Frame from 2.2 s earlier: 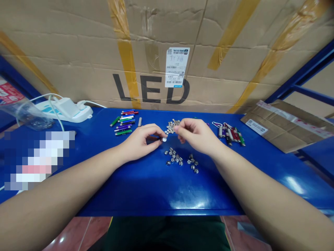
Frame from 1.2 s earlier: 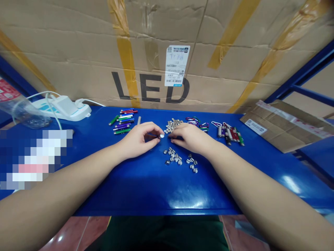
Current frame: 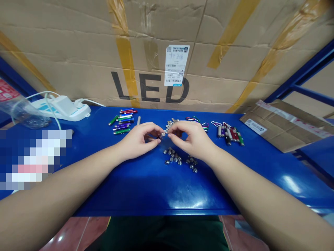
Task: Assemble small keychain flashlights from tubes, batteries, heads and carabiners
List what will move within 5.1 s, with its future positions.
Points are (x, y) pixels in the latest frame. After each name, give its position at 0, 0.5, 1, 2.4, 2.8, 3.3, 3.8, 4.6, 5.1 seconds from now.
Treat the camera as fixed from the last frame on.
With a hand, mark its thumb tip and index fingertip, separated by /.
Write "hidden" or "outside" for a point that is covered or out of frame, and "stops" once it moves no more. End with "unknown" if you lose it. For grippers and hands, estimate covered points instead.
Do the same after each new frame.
silver flashlight end cap with ring: hidden hidden hidden (165, 133) (164, 134) (168, 133) (168, 134) (167, 134) (159, 129)
small silver cap: (168, 162) (168, 162) (168, 162) (168, 162) (168, 162) (168, 162) (168, 162) (168, 162) (163, 166)
left hand: (161, 140)/(164, 135) (159, 139)/(163, 133) (161, 137)/(163, 131) (164, 137)/(167, 134) (164, 137)/(167, 135) (163, 136)/(167, 132) (163, 138)/(169, 134) (163, 139)/(168, 135) (156, 131)/(159, 128)
right hand: (169, 136)/(168, 139) (165, 153)/(163, 153) (170, 143)/(166, 145) (169, 135)/(166, 137) (166, 136)/(166, 136) (165, 132)/(171, 133) (164, 134)/(170, 141) (167, 135)/(170, 145) (165, 170)/(159, 169)

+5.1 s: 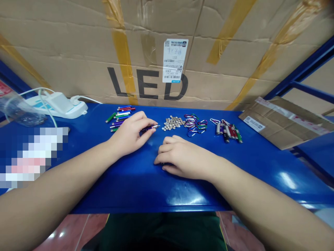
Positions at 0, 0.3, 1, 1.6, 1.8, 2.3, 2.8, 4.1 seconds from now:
purple flashlight tube: (148, 128) (148, 128) (149, 129) (151, 129) (151, 128) (150, 128) (150, 131) (154, 135)
purple carabiner: hidden hidden hidden hidden hidden hidden (202, 124) (173, 123)
small silver cap: (160, 164) (165, 158) (178, 145) stops
left hand: (154, 128)/(157, 125) (153, 128)/(157, 125) (153, 129)/(157, 126) (155, 131)/(158, 129) (155, 130)/(158, 129) (155, 129)/(160, 123) (154, 123)/(160, 117) (159, 131)/(164, 127)
right hand: (163, 167)/(157, 167) (164, 159)/(158, 162) (181, 144)/(179, 147) (208, 129)/(204, 128) (208, 131)/(204, 128) (207, 122)/(203, 121) (208, 123)/(204, 123) (174, 126)/(179, 121)

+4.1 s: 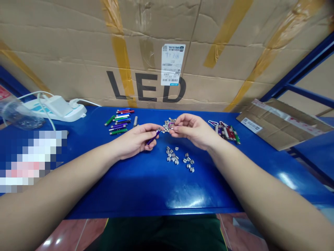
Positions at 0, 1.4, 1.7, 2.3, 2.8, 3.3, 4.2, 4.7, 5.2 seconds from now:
purple carabiner: (172, 125) (162, 130) (162, 127) (163, 129) (164, 132) (164, 131) (163, 135) stops
left hand: (158, 133)/(163, 129) (162, 128)/(157, 132) (162, 130)/(158, 133) (161, 130)/(160, 132) (163, 135)/(162, 135) (163, 135)/(161, 135) (163, 135)/(162, 134) (166, 140)/(161, 138) (166, 138)/(161, 136)
right hand: (173, 128)/(177, 123) (161, 135)/(166, 137) (163, 132)/(168, 139) (164, 134)/(168, 141) (164, 138)/(169, 144) (164, 137)/(169, 143) (165, 141)/(171, 147) (162, 137)/(163, 134) (168, 138)/(166, 136)

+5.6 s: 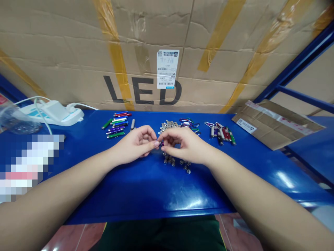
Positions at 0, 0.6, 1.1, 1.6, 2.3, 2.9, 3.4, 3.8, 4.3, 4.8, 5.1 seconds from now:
purple flashlight tube: (151, 141) (149, 142) (152, 137) (193, 119) (208, 127) (205, 127) stops
purple carabiner: (162, 144) (163, 140) (184, 123) (204, 106) hidden hidden hidden hidden hidden hidden hidden
black flashlight tube: hidden hidden hidden (136, 133) (136, 133) (136, 133) (136, 133) (134, 131) (143, 132) (149, 137) (150, 137)
silver flashlight end cap with ring: hidden (159, 140) (179, 126) (198, 113) hidden hidden hidden hidden hidden hidden hidden
left hand: (163, 144)/(155, 140) (163, 144)/(159, 138) (161, 140)/(163, 136) (159, 145)/(163, 136) (158, 149)/(163, 144) (121, 130)/(126, 130) (132, 138)/(130, 137) (133, 133)/(129, 132) (152, 136)/(152, 131) (157, 140)/(159, 136) (159, 141)/(160, 137)
right hand: (162, 147)/(159, 145) (160, 148)/(161, 139) (165, 140)/(160, 142) (202, 104)/(206, 105) (210, 122)/(209, 123) (209, 128)/(211, 127) (203, 122)/(205, 124) (199, 123)/(199, 124) (173, 136)/(169, 136) (171, 136)/(172, 138) (163, 137)/(165, 141)

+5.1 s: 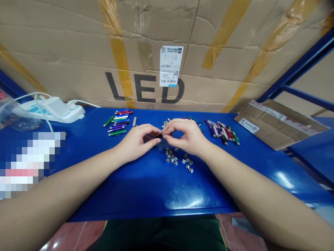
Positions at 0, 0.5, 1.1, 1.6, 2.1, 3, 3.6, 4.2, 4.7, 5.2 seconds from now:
black flashlight tube: (153, 135) (152, 135) (150, 135) (150, 135) (152, 136) (147, 130) (145, 130) (143, 130) (144, 131) (148, 135)
silver button battery: hidden hidden hidden hidden hidden hidden hidden hidden (170, 215) (160, 133)
left hand: (162, 139)/(163, 136) (161, 138)/(162, 135) (158, 136)/(160, 134) (158, 136)/(159, 134) (160, 138)/(162, 135) (155, 133)/(155, 130) (152, 134)/(152, 130) (150, 134)/(151, 130) (153, 135)/(153, 129) (156, 139)/(159, 133)
right hand: (166, 135)/(168, 139) (167, 134)/(165, 136) (171, 135)/(167, 134) (172, 140)/(172, 142) (165, 135)/(164, 138) (167, 136)/(163, 136) (162, 138)/(159, 134) (155, 202)/(153, 178) (176, 210)/(172, 216) (158, 136)/(161, 133)

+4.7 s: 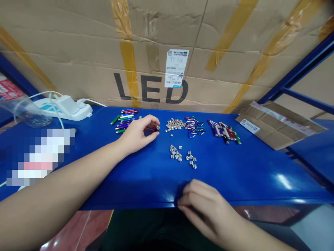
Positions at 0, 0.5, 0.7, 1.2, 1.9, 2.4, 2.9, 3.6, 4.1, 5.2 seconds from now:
black flashlight tube: (152, 128) (156, 132) (156, 133) (157, 133) (155, 131) (156, 131) (157, 131) (156, 130) (159, 133) (163, 133)
small silver cap: (180, 147) (180, 147) (180, 147) (180, 147) (180, 147) hidden hidden (180, 146) (175, 130) hidden
silver button battery: (176, 204) (166, 130) (165, 132) (164, 132) (162, 131) hidden hidden hidden hidden hidden
left hand: (159, 133)/(159, 127) (162, 136)/(165, 131) (162, 136)/(166, 129) (162, 135)/(166, 129) (162, 134)/(162, 130) (164, 135)/(163, 131) (164, 135)/(163, 130) (162, 135)/(162, 130) (168, 137)/(168, 132) (165, 134)/(170, 131)
right hand: (182, 200)/(178, 206) (165, 133)/(167, 130) (165, 134)/(166, 133) (163, 134)/(168, 132) (174, 136)/(172, 137) (167, 131)/(166, 133) (166, 132)/(164, 134) (181, 148)/(179, 146) (176, 131)/(176, 131) unknown

